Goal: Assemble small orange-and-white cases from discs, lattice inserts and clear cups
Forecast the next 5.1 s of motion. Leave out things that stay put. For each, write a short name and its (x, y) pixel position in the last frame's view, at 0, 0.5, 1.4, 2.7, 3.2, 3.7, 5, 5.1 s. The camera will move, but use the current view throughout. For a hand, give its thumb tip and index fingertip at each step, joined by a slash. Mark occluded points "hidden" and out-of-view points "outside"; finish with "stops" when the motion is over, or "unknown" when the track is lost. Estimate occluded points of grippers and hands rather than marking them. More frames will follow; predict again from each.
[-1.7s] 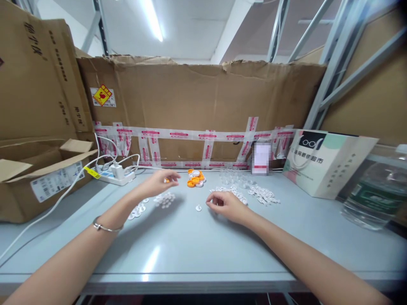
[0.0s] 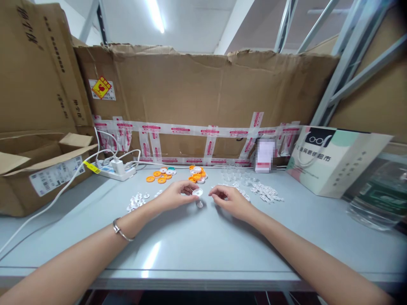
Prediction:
white round case shell: (198, 192) (200, 198) (205, 166) (201, 202) (202, 204) (203, 203) (200, 203) (200, 204)
left hand: (199, 198)/(200, 191) (201, 204)/(203, 197) (206, 174)/(209, 161) (201, 207)/(202, 202) (201, 209)/(204, 203) (203, 207)/(201, 203) (152, 194)/(154, 196) (153, 198)/(156, 200)
right hand: (215, 196)/(209, 199) (208, 203)/(206, 196) (210, 171)/(204, 152) (204, 211)/(202, 201) (206, 211)/(206, 204) (203, 207)/(204, 203) (201, 209)/(198, 199) (201, 209)/(198, 201)

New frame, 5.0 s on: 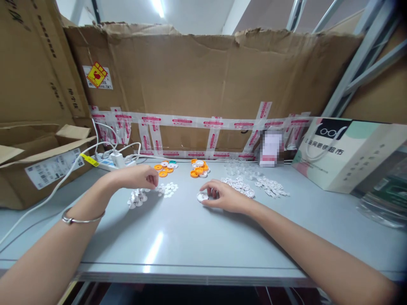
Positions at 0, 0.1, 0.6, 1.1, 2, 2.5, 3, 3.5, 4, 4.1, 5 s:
left hand: (152, 188)/(154, 189) (153, 192)/(156, 193) (131, 173)/(133, 174) (132, 182)/(132, 181) (134, 179)/(136, 181) (135, 180)/(135, 183) (135, 179)/(135, 182) (135, 179)/(137, 179) (135, 180)/(134, 180) (134, 180)/(135, 178) (201, 191)/(204, 193)

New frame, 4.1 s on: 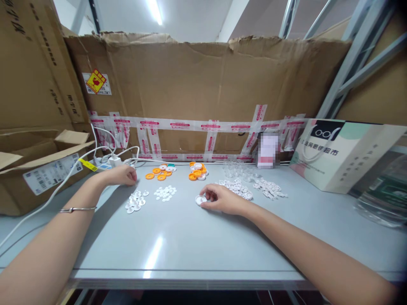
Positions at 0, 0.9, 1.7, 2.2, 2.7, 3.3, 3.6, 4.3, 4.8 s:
left hand: (132, 184)/(134, 182) (199, 194)/(201, 195) (195, 198)/(201, 196) (192, 204)/(198, 206) (189, 205)/(200, 204) stops

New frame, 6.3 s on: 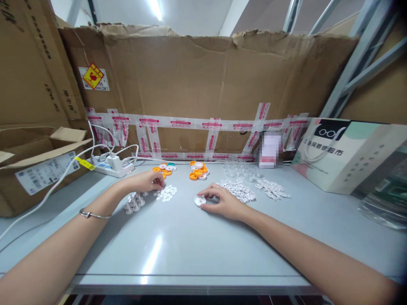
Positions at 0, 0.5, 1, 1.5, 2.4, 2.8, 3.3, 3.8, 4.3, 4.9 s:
tiny white plastic piece: hidden (166, 188) (175, 183) (199, 198) (197, 201) hidden hidden hidden hidden hidden
left hand: (163, 188)/(162, 188) (164, 189)/(165, 190) (172, 184)/(174, 187) (197, 198)/(198, 202) (192, 202)/(197, 206) (177, 185)/(178, 187) (179, 192)/(180, 194) (176, 191)/(179, 194) (177, 190)/(184, 192) (180, 193)/(186, 197)
right hand: (202, 206)/(197, 197) (201, 207)/(200, 198) (201, 207)/(200, 199) (200, 208)/(202, 200) (200, 209)/(200, 199) (200, 209)/(199, 199) (200, 210)/(198, 199) (199, 212)/(198, 196) (203, 191)/(202, 187) (202, 203)/(200, 193)

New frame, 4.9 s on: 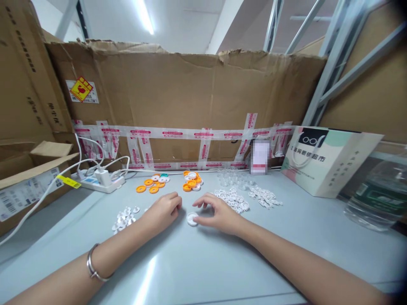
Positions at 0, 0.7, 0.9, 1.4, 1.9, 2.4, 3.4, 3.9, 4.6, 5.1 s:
white round case shell: (192, 219) (192, 206) (192, 206) (192, 206) (191, 207) (190, 210) (193, 221) stops
tiny white plastic piece: hidden hidden (184, 203) (192, 197) (194, 205) (194, 208) hidden hidden hidden hidden
left hand: (173, 208)/(180, 211) (176, 204)/(182, 210) (181, 201)/(184, 207) (190, 198)/(191, 197) (192, 210)/(192, 206) (193, 215)/(190, 207) (191, 229)/(192, 217) (175, 189)/(175, 191) (156, 189)/(154, 188) (195, 176)/(190, 173)
right hand: (195, 219)/(194, 208) (191, 212)/(191, 198) (194, 203)/(193, 193) (197, 199)/(193, 199) (199, 207)/(194, 209) (198, 211)/(193, 213) (204, 220)/(195, 215) (195, 232)/(192, 213) (195, 227)/(193, 217) (196, 230)/(193, 216)

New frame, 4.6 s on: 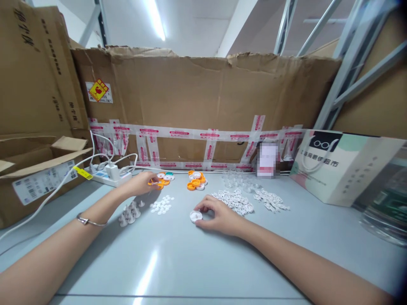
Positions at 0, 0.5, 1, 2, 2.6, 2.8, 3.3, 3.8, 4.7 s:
orange round case shell: hidden hidden hidden (196, 180) (190, 202) (189, 203) (194, 210) (195, 200) (196, 211)
left hand: (161, 185)/(159, 184) (199, 175)/(195, 172) (197, 176)/(193, 175) (203, 185)/(195, 182) (190, 206)/(190, 199) (189, 208)/(188, 201) (194, 217)/(196, 209) (194, 199)/(198, 196) (195, 216)/(202, 208)

